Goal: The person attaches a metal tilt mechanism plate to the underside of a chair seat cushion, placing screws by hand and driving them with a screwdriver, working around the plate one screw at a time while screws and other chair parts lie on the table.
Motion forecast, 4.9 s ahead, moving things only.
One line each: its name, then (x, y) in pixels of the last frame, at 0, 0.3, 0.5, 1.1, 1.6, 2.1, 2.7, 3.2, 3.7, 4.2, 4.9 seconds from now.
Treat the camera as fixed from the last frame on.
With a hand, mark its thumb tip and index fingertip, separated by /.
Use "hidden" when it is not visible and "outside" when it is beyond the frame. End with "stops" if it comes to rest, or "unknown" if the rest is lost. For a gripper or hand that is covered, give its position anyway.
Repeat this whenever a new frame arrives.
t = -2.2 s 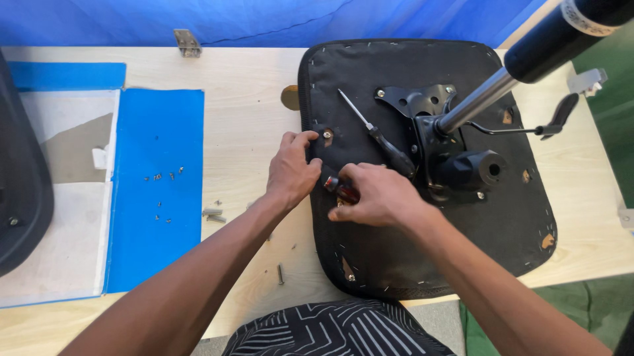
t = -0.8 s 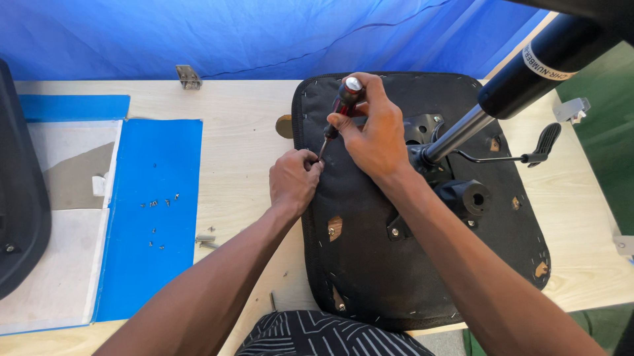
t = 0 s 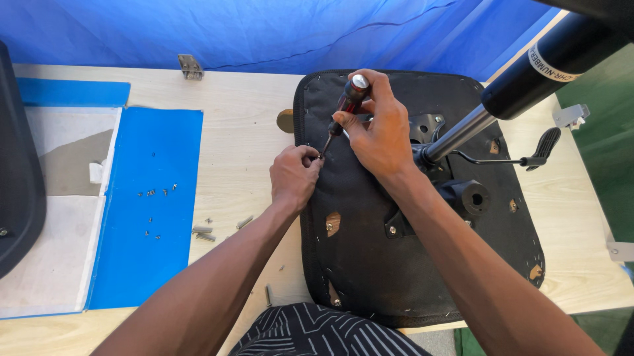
red and black handled screwdriver: (342, 116) (339, 117) (342, 114) (342, 119) (338, 120) (341, 121) (334, 120) (342, 124) (341, 128) (339, 124) (336, 121)
left hand: (321, 161)/(316, 157) (321, 160)/(317, 157) (322, 161)/(317, 157) (334, 152)/(323, 150) (326, 150)/(328, 149) (329, 158)/(323, 152) (324, 157)/(324, 154) (331, 156)/(325, 159) (324, 157)/(326, 158) (325, 170)/(316, 148) (317, 159)/(327, 141)
right hand: (333, 114)/(354, 78) (332, 115)/(351, 82) (333, 114)/(355, 80) (325, 115)/(342, 82) (332, 123)/(344, 86) (317, 115)/(358, 107) (334, 122)/(334, 86) (329, 111)/(351, 109) (344, 133)/(339, 110) (323, 117)/(350, 102) (340, 120)/(341, 88)

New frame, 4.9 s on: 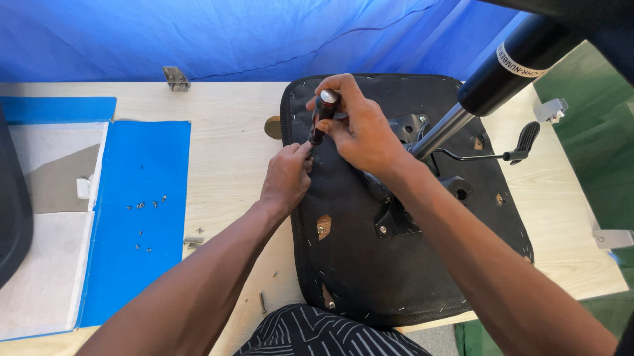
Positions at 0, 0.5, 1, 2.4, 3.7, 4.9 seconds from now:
left hand: (305, 162)/(315, 144) (324, 168)/(313, 155) (311, 158)/(316, 155) (313, 156)/(312, 152) (309, 161)/(314, 160) (305, 162)/(310, 147)
right hand: (323, 123)/(322, 91) (317, 112)/(341, 95) (328, 137)/(314, 114) (303, 133)/(340, 112) (314, 133)/(316, 102) (312, 118)/(344, 109)

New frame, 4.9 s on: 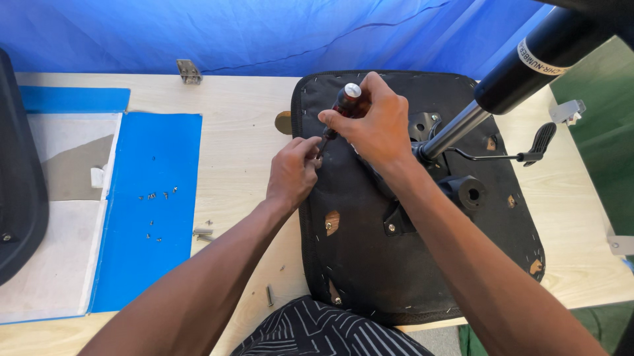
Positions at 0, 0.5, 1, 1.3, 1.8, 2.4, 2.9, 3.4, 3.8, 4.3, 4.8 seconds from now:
red and black handled screwdriver: (336, 119) (331, 117) (335, 120) (331, 118) (338, 117) (376, 130) (380, 137) (368, 134) (360, 133) (346, 134) (336, 125)
left hand: (315, 158)/(320, 143) (319, 153)/(323, 154) (319, 153)/(321, 155) (319, 153)/(323, 154) (313, 164)/(313, 154) (317, 161)/(321, 159) (317, 162)/(321, 156) (318, 160)/(318, 158) stops
right hand: (323, 112)/(357, 104) (331, 127)/(329, 101) (311, 130)/(332, 94) (332, 126)/(329, 99) (318, 123)/(344, 103) (359, 109)/(394, 130) (362, 123)/(392, 132) (345, 132)/(372, 123) (354, 140)/(370, 117) (344, 141)/(353, 115) (324, 131)/(349, 112)

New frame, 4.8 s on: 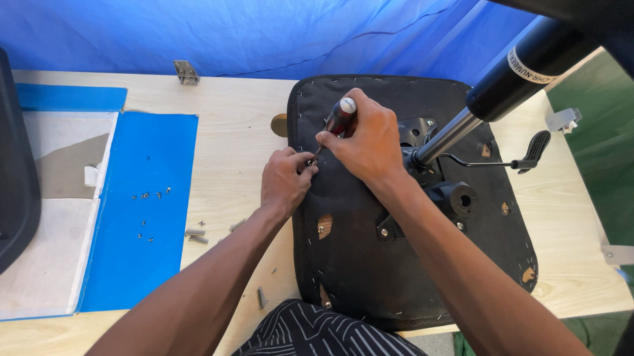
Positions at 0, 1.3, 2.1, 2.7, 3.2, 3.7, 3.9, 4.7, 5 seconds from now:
left hand: (315, 166)/(313, 159) (325, 151)/(317, 153) (326, 151)/(320, 153) (319, 162)/(318, 156) (322, 150)/(317, 158) (314, 166)/(309, 154) (319, 156)/(317, 153) (319, 156)/(315, 154) (313, 159)/(315, 158)
right hand: (320, 135)/(345, 116) (299, 128)/(337, 101) (296, 133)/(333, 115) (315, 124)/(348, 113) (318, 136)/(315, 96) (315, 129)/(349, 112) (312, 127)/(340, 99) (323, 130)/(349, 104) (322, 135)/(328, 93)

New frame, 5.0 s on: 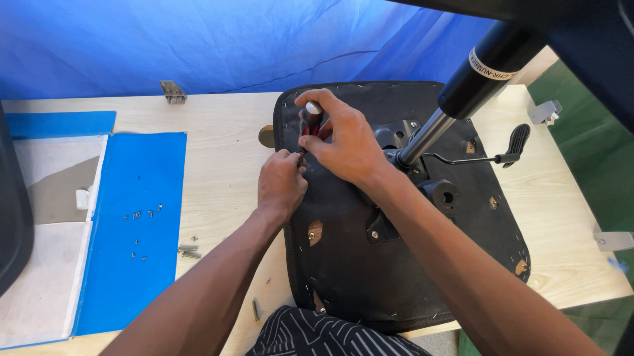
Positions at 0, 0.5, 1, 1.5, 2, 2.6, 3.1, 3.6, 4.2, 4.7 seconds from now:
red and black handled screwdriver: (308, 129) (314, 132) (307, 133) (301, 132) (304, 132) (315, 131) (310, 135) (311, 138) (314, 131) (300, 140)
right hand: (302, 142)/(304, 102) (294, 138)/(314, 113) (303, 145)/(303, 108) (285, 138)/(317, 114) (303, 141)/(294, 120) (290, 137)/(323, 117) (298, 145)/(307, 124) (284, 144)/(303, 119) (302, 136)/(323, 116) (293, 154)/(299, 125)

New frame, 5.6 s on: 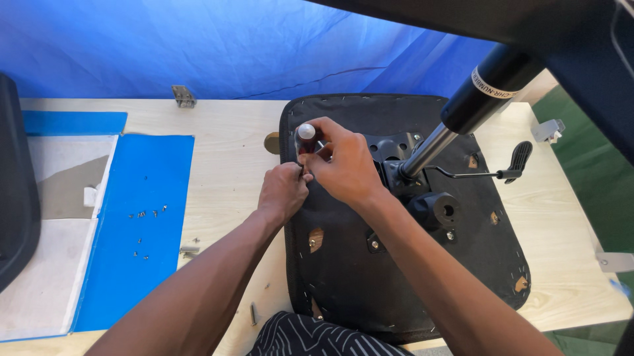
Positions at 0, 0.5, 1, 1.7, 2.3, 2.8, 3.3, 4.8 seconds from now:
red and black handled screwdriver: (306, 147) (306, 149) (303, 161) (328, 145) (356, 156) (334, 222) (318, 209) (319, 216)
small black plastic clip: hidden hidden hidden hidden (308, 177) (277, 171) (278, 208) (265, 227)
left hand: (308, 171)/(305, 177) (306, 176)/(300, 175) (300, 173)/(299, 179) (306, 175)/(300, 177) (298, 180)/(302, 180) (279, 176)/(284, 167) (277, 208)/(281, 199) (274, 232)/(275, 213)
right hand: (303, 157)/(306, 130) (291, 155)/(322, 136) (295, 171)/(302, 157) (308, 137)/(334, 141) (344, 135)/(360, 155) (320, 208)/(346, 210) (303, 197)/(321, 166) (276, 237)/(274, 224)

